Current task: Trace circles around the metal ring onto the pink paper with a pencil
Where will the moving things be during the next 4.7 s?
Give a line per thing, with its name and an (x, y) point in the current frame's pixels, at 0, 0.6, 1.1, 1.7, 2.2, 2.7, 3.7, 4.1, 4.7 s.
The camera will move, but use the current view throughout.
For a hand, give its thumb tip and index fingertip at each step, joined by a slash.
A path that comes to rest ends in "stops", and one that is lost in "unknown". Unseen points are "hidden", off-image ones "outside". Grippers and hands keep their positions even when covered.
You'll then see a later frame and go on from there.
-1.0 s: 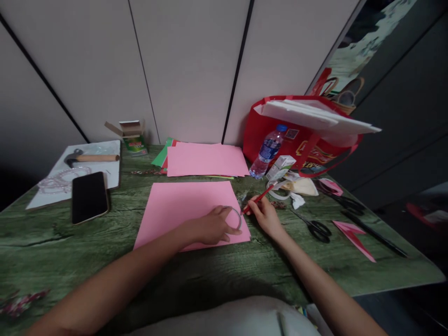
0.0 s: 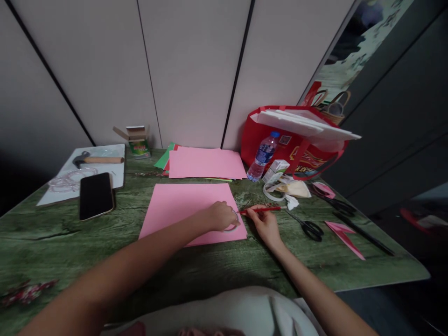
red pencil: (261, 210) (268, 233) (271, 249) (264, 254) (243, 254) (249, 265) (197, 198) (192, 197) (239, 185)
right hand: (248, 209)/(249, 212) (253, 231)/(252, 233) (256, 240)/(250, 239) (249, 244)/(244, 246) (229, 242)/(223, 243) (238, 251)/(235, 257) (207, 213)/(208, 210) (202, 212)/(202, 209) (235, 188)/(239, 190)

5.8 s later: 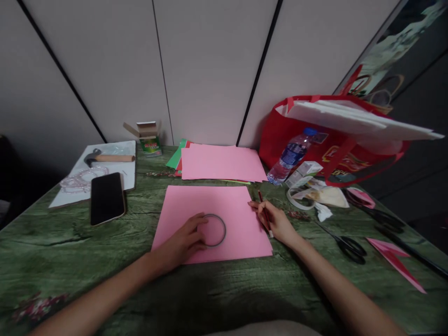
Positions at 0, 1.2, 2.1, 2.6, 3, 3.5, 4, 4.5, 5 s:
red pencil: (265, 214) (232, 190) (210, 192) (204, 193) (230, 192) (253, 215) (255, 226) (261, 252) (234, 276)
left hand: (202, 243)/(203, 246) (212, 248)/(211, 244) (209, 248)/(224, 238) (208, 248)/(224, 237) (208, 244)/(224, 239) (203, 239)/(222, 244) (204, 233)/(224, 241) (204, 233)/(223, 240) (208, 235)/(222, 241)
right hand: (258, 216)/(260, 216) (222, 189)/(222, 194) (202, 198)/(205, 204) (201, 201)/(205, 207) (222, 197)/(225, 206) (243, 213)/(237, 217) (242, 225)/(237, 227) (248, 250)/(241, 251) (225, 275)/(209, 265)

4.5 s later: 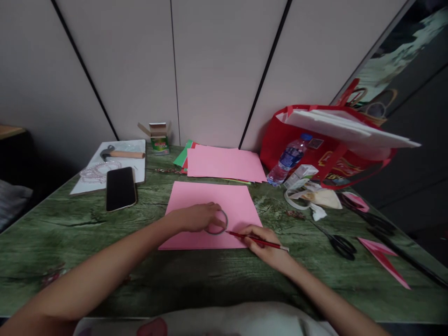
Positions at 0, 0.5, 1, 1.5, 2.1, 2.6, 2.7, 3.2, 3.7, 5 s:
red pencil: (258, 241) (232, 257) (227, 262) (256, 223) (190, 194) (195, 191) (200, 189) (264, 200) (239, 232) (213, 227)
metal ring: (215, 221) (215, 221) (214, 222) (214, 221) (212, 220) (211, 219) (211, 218) (214, 220) (214, 220) (201, 213)
pink paper sheet: (212, 213) (212, 213) (212, 213) (212, 213) (212, 213) (212, 213) (212, 213) (212, 213) (216, 214) (229, 210)
left hand: (207, 222)/(223, 230) (210, 225)/(222, 231) (209, 226)/(221, 231) (210, 224)/(224, 230) (214, 226)/(222, 226) (216, 226)/(220, 229) (215, 225)/(219, 229) (200, 212)/(206, 209) (174, 188)/(169, 190) (187, 220)/(190, 201)
right hand: (246, 239)/(239, 239) (224, 256)/(212, 247) (220, 254)/(213, 254) (248, 226)/(245, 226) (189, 203)/(189, 203) (194, 198)/(198, 198) (199, 192)/(203, 193) (258, 199)/(256, 200) (229, 247)/(228, 235) (207, 227)/(204, 230)

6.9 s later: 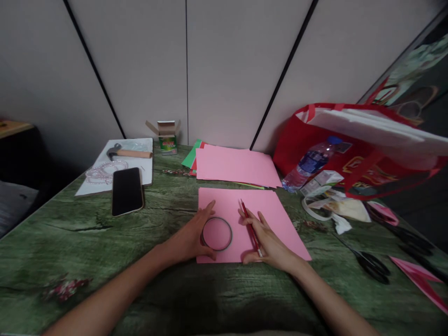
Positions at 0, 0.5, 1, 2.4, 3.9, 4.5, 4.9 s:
red pencil: (251, 228) (244, 192) (224, 192) (220, 191) (266, 234) (232, 283) (212, 278)
left hand: (216, 260)/(213, 201) (217, 250)/(226, 228) (223, 243)/(231, 230) (223, 245)/(232, 232) (221, 235)/(225, 236) (214, 230)/(224, 233) unknown
right hand: (241, 261)/(241, 227) (246, 187)/(238, 193) (214, 193)/(217, 197) (214, 199)/(217, 200) (253, 235)/(248, 241) (223, 275)/(211, 269) (210, 265)/(203, 258)

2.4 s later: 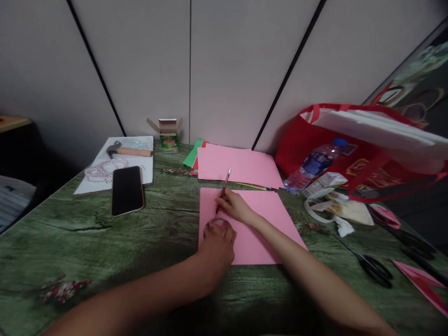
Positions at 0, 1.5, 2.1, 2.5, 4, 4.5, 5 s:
red pencil: (223, 191) (270, 237) (235, 287) (214, 281) (240, 299) (269, 281) (272, 261)
left hand: (225, 247)/(233, 234) (223, 237)/(227, 237) (216, 231)/(226, 235) unknown
right hand: (216, 199)/(219, 200) (256, 237)/(251, 243) (226, 279)/(214, 273) (212, 268)/(205, 261) (234, 287)/(228, 290) (259, 280)/(247, 278) (260, 265)/(252, 261)

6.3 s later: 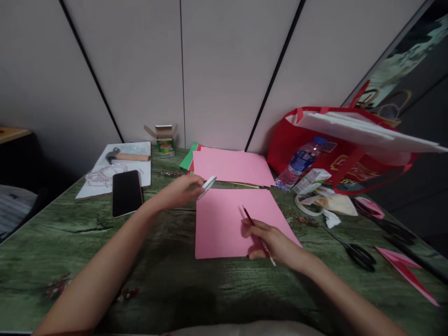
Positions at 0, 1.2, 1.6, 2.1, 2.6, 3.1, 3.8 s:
red pencil: (259, 235) (241, 168) (235, 185) (233, 191) (232, 194) (226, 174) (224, 175)
metal ring: (206, 187) (208, 204) (209, 205) (210, 202) stops
pink paper sheet: (241, 220) (237, 153) (231, 167) stops
left hand: (205, 190)/(201, 196) (205, 217)/(208, 217) (207, 218)/(212, 215) (210, 217)/(214, 212) (211, 217)/(216, 208) (213, 219)/(218, 211) (224, 216)/(225, 204)
right hand: (248, 253)/(245, 240) (240, 169)/(238, 170) (229, 185)/(225, 185) (228, 191)/(221, 191) (228, 195)/(221, 195) (218, 171)/(214, 176) (213, 177)/(212, 180)

